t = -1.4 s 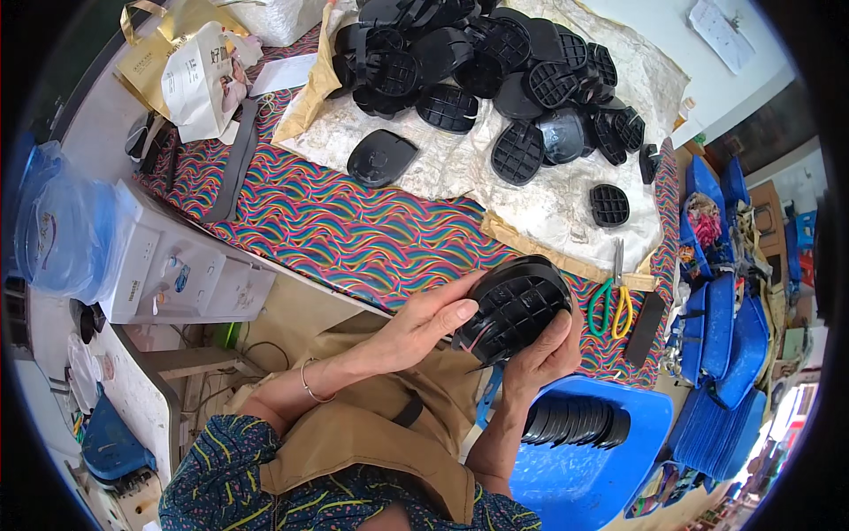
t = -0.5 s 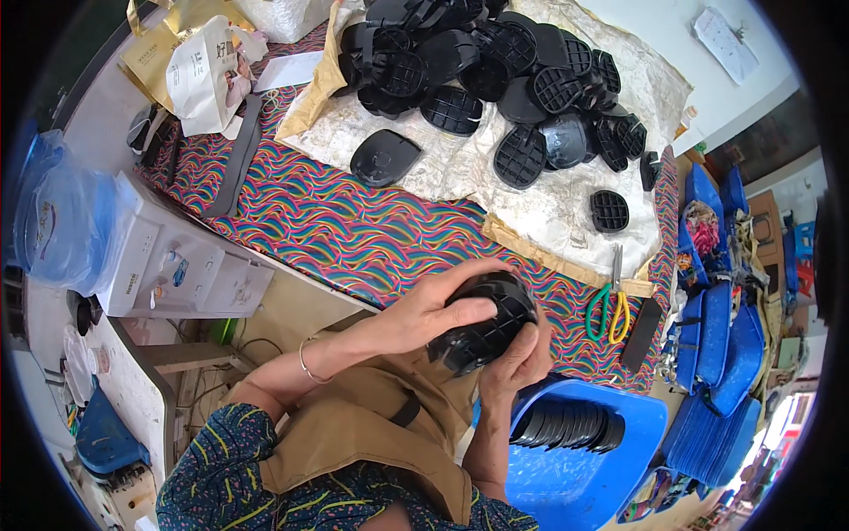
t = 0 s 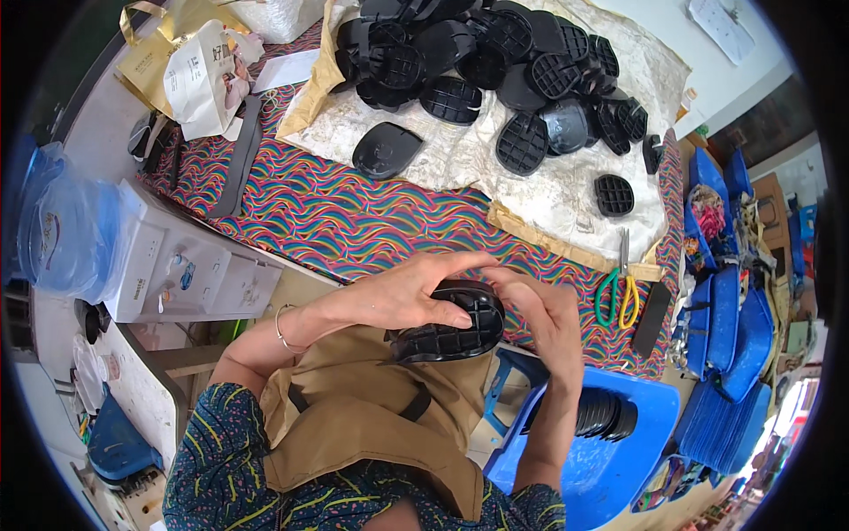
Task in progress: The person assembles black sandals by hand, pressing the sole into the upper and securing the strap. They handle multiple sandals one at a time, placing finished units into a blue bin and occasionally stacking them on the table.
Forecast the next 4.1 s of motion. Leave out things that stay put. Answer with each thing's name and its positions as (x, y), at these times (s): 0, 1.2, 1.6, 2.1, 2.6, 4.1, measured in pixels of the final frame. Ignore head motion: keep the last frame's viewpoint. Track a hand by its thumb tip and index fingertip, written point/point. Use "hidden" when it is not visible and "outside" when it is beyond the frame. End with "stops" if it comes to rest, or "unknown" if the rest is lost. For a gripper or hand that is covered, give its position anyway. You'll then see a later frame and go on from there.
black heel block wrapped with a strip: (451, 323) (461, 298) (463, 258) (468, 269) (462, 263) (481, 290)
left hand: (467, 325)/(490, 260) (475, 280)/(478, 227) (463, 248)/(451, 192) (468, 259)/(461, 208) (462, 252)/(452, 205) (459, 297)/(487, 252)
right hand: (510, 290)/(493, 274) (506, 281)/(504, 250) (469, 304)/(467, 275) (503, 282)/(491, 276) (515, 292)/(498, 287) (505, 307)/(510, 285)

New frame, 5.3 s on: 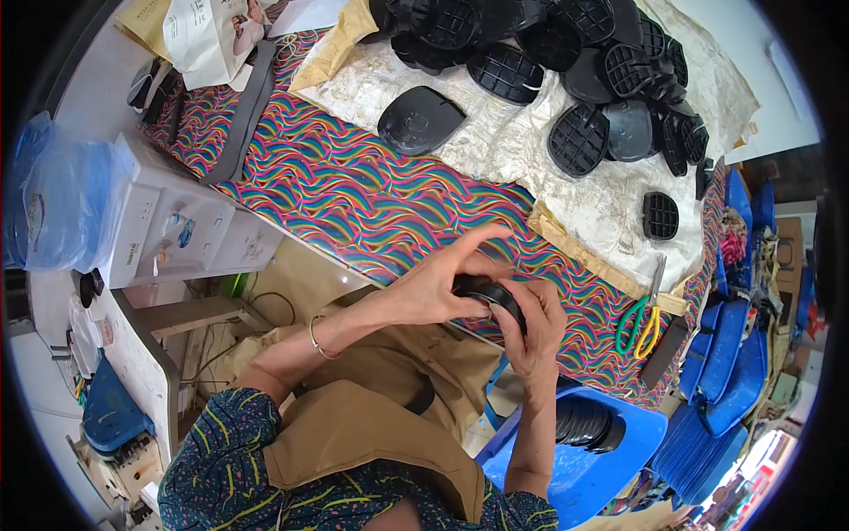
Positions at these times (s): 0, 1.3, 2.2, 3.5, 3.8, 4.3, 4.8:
black heel block wrapped with a strip: (491, 299) (533, 291) (516, 280) (504, 280) (502, 281) (515, 281) (512, 281)
left hand: (486, 306)/(504, 231) (506, 276)/(506, 240) (486, 283)/(509, 266) (479, 284)/(504, 273) (479, 285)/(507, 271) (484, 285)/(523, 278) (487, 278)/(524, 269)
right hand: (495, 307)/(508, 278) (566, 291)/(560, 273) (511, 280)/(527, 281) (531, 280)/(536, 282) (524, 278)/(530, 285) (527, 271)/(525, 282) (529, 266)/(541, 268)

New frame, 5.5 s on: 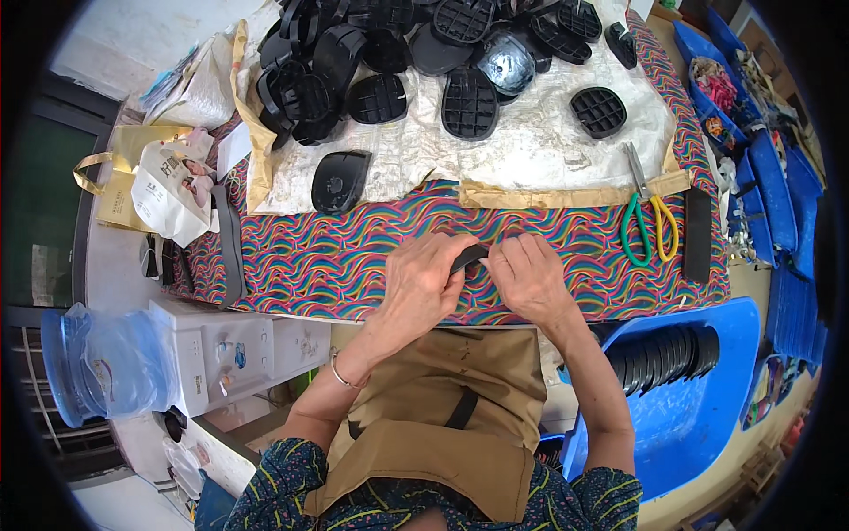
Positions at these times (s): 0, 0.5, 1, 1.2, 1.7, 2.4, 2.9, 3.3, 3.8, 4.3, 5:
black heel block wrapped with a strip: (468, 258) (455, 262) (480, 297) (480, 291) (475, 274) (487, 275) (467, 295) (459, 310) (449, 319) (443, 329) (438, 318)
left hand: (454, 265)/(471, 241) (442, 259)/(450, 239) (451, 336)/(479, 349) (443, 339)/(461, 337) (407, 254)/(450, 240) (444, 295)/(445, 251) (416, 277)/(441, 271) (417, 288)/(444, 269) (415, 286)/(439, 284) (419, 307)/(443, 299) (394, 285)/(431, 261)
right hand: (488, 266)/(497, 254) (475, 266)/(491, 282) (541, 272)/(500, 266) (549, 282)/(517, 259) (541, 281)/(516, 257) (548, 277)/(518, 252) (527, 278)/(504, 269) (508, 282)/(488, 283) (484, 275)/(471, 281) (469, 290)/(462, 291) (486, 268)/(461, 275)

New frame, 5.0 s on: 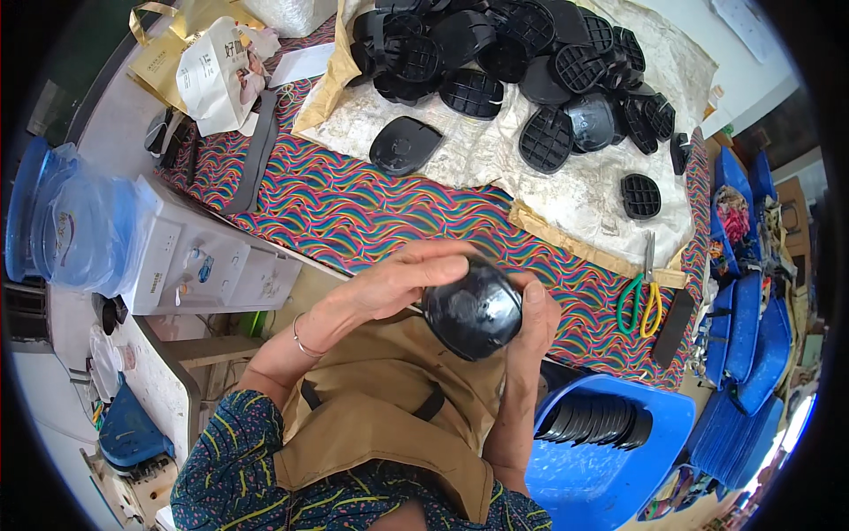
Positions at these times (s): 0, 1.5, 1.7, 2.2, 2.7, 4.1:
black heel block wrapped with a strip: (472, 308) (444, 279) (448, 279) (444, 252) (358, 212) (300, 188)
black plastic heel block: (405, 146) (405, 146) (405, 146) (405, 146) (405, 146) (488, 264)
left hand: (456, 263)/(483, 256) (421, 214)/(486, 235) (421, 216)/(496, 234) (413, 193)/(459, 198) (349, 167)/(374, 167) (500, 253)/(524, 214)
right hand: (535, 281)/(500, 279) (483, 311)/(476, 275) (496, 304)/(487, 267) (437, 298)/(487, 238) (489, 278)/(496, 252) (548, 287)/(559, 265)

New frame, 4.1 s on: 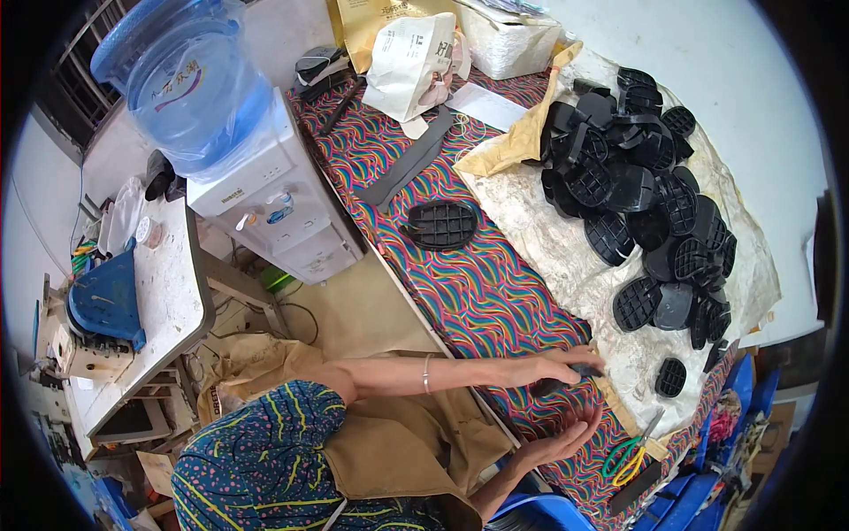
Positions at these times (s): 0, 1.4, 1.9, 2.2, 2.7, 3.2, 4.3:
black plastic heel block: (557, 381) (563, 337) stops
dark gray wavy strip: (409, 159) (518, 247) (545, 368) (559, 364) (541, 380) (429, 281) (459, 162)
dark gray wavy strip: (414, 165) (532, 264) (552, 392) (580, 385) (546, 404) (554, 365) (594, 453)
left hand: (577, 381)/(600, 357) (507, 275)/(513, 258) (524, 398)/(536, 387) (550, 373)/(553, 367) (548, 375)/(557, 365) (400, 211)/(392, 216) (559, 464)/(568, 451)
right hand: (579, 416)/(594, 403) (524, 365)/(525, 347) (585, 371)/(581, 369) (571, 385)/(571, 391) (577, 376)/(566, 378) (624, 417)/(612, 425) (611, 451)/(607, 443)

